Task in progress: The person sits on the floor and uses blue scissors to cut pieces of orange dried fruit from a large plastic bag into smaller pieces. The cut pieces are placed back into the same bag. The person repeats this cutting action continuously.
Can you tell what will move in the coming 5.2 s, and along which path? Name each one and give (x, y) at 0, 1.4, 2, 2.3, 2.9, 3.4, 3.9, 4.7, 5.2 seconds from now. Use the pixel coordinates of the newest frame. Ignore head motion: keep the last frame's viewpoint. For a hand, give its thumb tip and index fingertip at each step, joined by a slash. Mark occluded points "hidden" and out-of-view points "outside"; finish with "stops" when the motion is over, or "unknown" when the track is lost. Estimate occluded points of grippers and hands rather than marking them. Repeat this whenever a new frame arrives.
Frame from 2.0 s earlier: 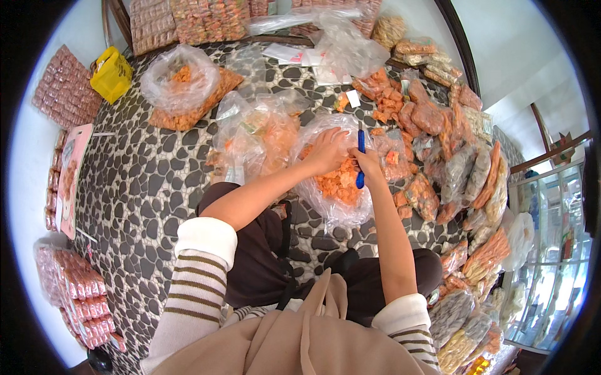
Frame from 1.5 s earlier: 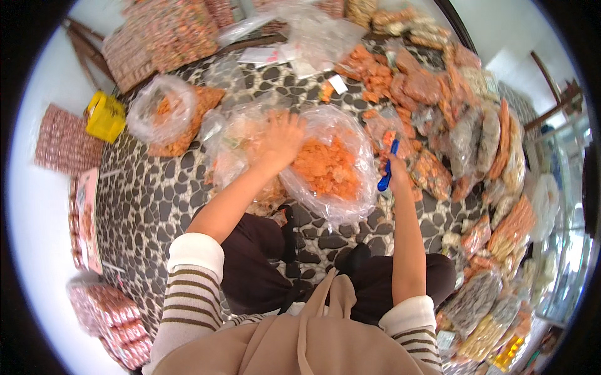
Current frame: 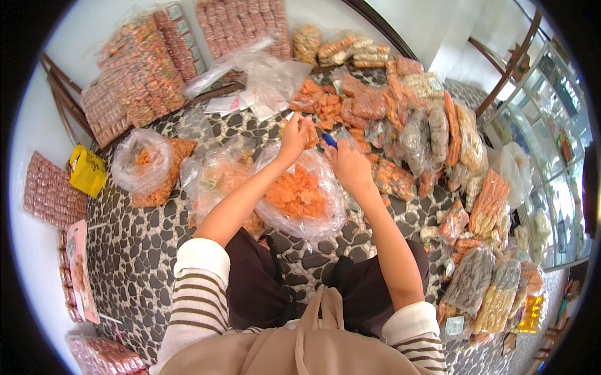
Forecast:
blue cutter: (332, 142) (336, 143) (332, 169) (308, 163) (309, 170) (308, 170) (322, 174) (393, 204) (369, 180)
small clear snack packet: (309, 134) (312, 157) (295, 170) (285, 175) (276, 169) (278, 171) (223, 154) hidden hidden
small clear snack packet: (384, 201) (384, 201) (384, 201) (384, 201) (384, 201) (384, 201) (384, 201) (380, 209) (355, 178)
left hand: (310, 118)/(305, 127) (305, 158)/(313, 149) (295, 162)/(294, 166) (285, 165)/(286, 170) (278, 170)/(277, 167) (278, 169)/(273, 164) (241, 156)/(237, 154) (362, 218)/(361, 214) (352, 174)/(347, 175)
right hand: (334, 147)/(341, 149) (326, 151)/(331, 150) (317, 162)/(318, 160) (300, 172)/(302, 166) (294, 165)/(299, 169) (294, 166)/(299, 170) (309, 165)/(308, 168) (384, 206)/(394, 207) (359, 172)/(365, 176)

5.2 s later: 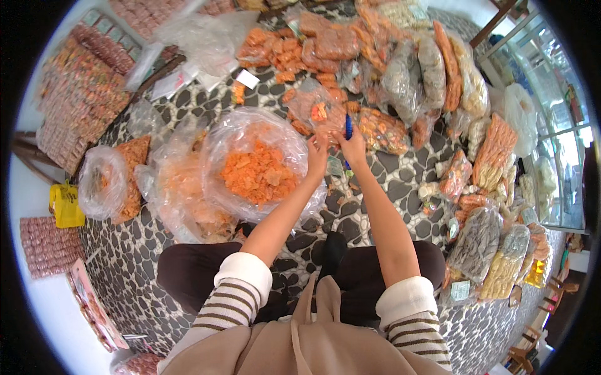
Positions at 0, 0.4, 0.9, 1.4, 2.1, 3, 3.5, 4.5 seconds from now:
blue cutter: (348, 140) (302, 148) (259, 151) (292, 162) (293, 143) (292, 133) (289, 163) (289, 150)
small clear snack packet: (331, 139) (262, 133) (227, 149) (213, 140) (262, 155) (275, 168) (254, 160) (254, 153)
left hand: (325, 136)/(320, 136) (258, 117)/(261, 119) (226, 127)/(226, 129) (210, 118)/(214, 124) (256, 149)/(259, 139) (265, 183)/(266, 178) (240, 151)/(244, 151) (237, 147)/(250, 151)
right hand: (335, 132)/(343, 134) (284, 136)/(290, 136) (260, 155)/(275, 149) (274, 147)/(287, 147) (274, 141)/(282, 141) (287, 143)/(297, 139) (270, 150)/(275, 149) (268, 145)/(274, 145)

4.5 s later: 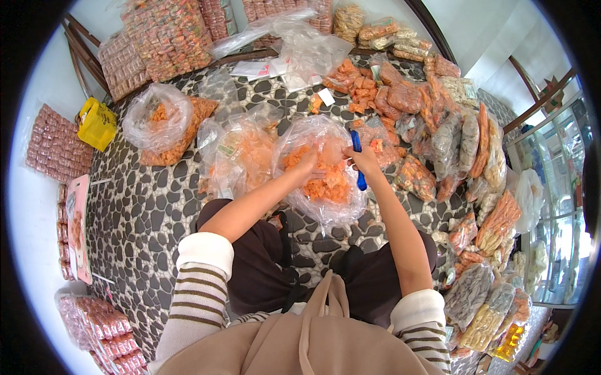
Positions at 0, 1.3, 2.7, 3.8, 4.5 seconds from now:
blue cutter: (359, 160) (398, 156) (370, 191) (372, 208) (372, 208)
large open clear bag of orange pieces: (321, 172) (329, 167) (315, 158) stops
left hand: (318, 142)/(321, 151) (298, 126)/(303, 120) (309, 189)/(315, 169) (341, 179)/(342, 169) (388, 138)/(389, 131)
right hand: (343, 150)/(346, 153) (385, 152)/(394, 152) (362, 184)/(366, 183) (381, 183)/(385, 178) (401, 138)/(402, 139)

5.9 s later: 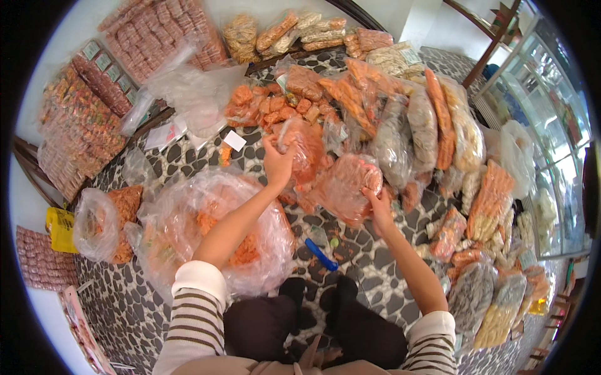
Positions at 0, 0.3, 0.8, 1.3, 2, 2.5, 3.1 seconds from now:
blue cutter: (320, 255) (320, 255) (320, 255) (320, 255) (402, 238) (402, 240) (397, 239)
clear pack of reddish snack packets: (349, 187) (410, 230) (404, 230) (379, 229) (379, 229) (376, 231) (338, 218)
clear pack of orange snack packets: (302, 152) (353, 227) (371, 242) stops
left hand: (298, 142)/(278, 139) (356, 209)/(340, 197) (349, 207)/(341, 210) (327, 211)/(322, 208) (319, 207)/(318, 204) (378, 201)/(371, 201) (330, 207)/(322, 204)
right hand: (365, 189)/(369, 185) (416, 227)/(430, 223) (421, 230)/(422, 221) (356, 233)/(359, 224) (398, 235)/(401, 229) (399, 234)/(401, 232) (388, 237)/(393, 225)

